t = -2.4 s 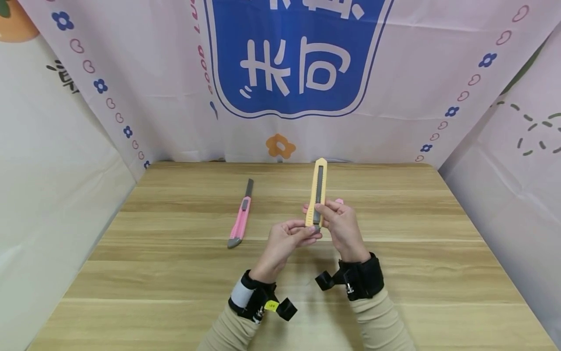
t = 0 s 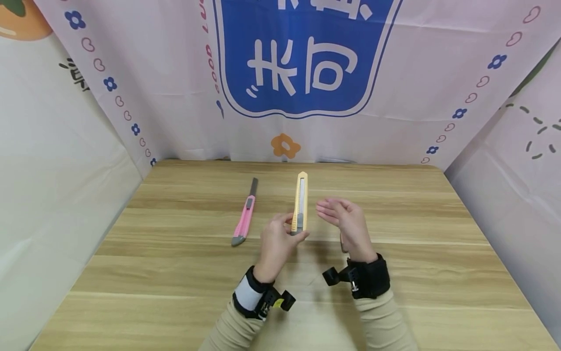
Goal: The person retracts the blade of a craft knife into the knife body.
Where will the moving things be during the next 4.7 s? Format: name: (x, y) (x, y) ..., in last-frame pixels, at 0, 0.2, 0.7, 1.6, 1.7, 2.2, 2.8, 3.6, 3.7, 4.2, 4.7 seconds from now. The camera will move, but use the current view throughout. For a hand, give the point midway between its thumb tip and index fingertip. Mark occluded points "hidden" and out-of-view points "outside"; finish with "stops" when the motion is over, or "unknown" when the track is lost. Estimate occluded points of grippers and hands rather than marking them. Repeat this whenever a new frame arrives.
yellow craft knife: (301, 205) (301, 210) (296, 220) stops
pink craft knife: (245, 217) (245, 217) (245, 217) (245, 217) (245, 217) (245, 217) (245, 217) (246, 216) (246, 216) (246, 216) (253, 204)
left hand: (295, 224) (294, 228) (291, 238) (288, 238) (288, 238) (287, 239) (243, 218) (237, 229) (237, 229) (238, 229) (246, 217)
right hand: (318, 199) (325, 197) (331, 195) (331, 195) (330, 195) (329, 195) (329, 195) (328, 195) stops

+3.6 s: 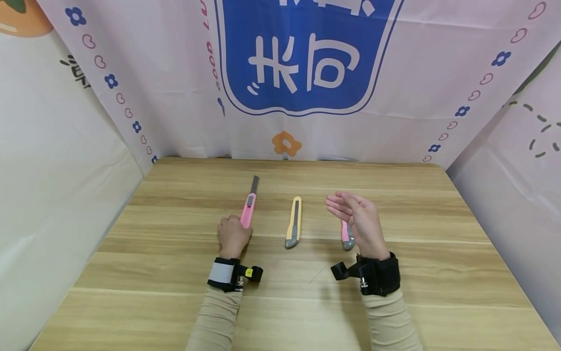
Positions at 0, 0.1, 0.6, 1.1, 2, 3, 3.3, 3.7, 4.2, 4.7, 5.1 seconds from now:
pink craft knife: (247, 214) (247, 214) (247, 214) (254, 202) (312, 209) (323, 212) (323, 211) (323, 211) (328, 214) (334, 219) (333, 221)
left hand: (238, 227) (238, 227) (239, 227) (247, 215) (302, 224) (312, 226) (310, 233) (310, 238) (315, 241) (317, 247) (317, 249)
right hand: (330, 193) (330, 193) (329, 194) (326, 194) (317, 195) (321, 200) (322, 200) (321, 200) (323, 192) (327, 193) (326, 196)

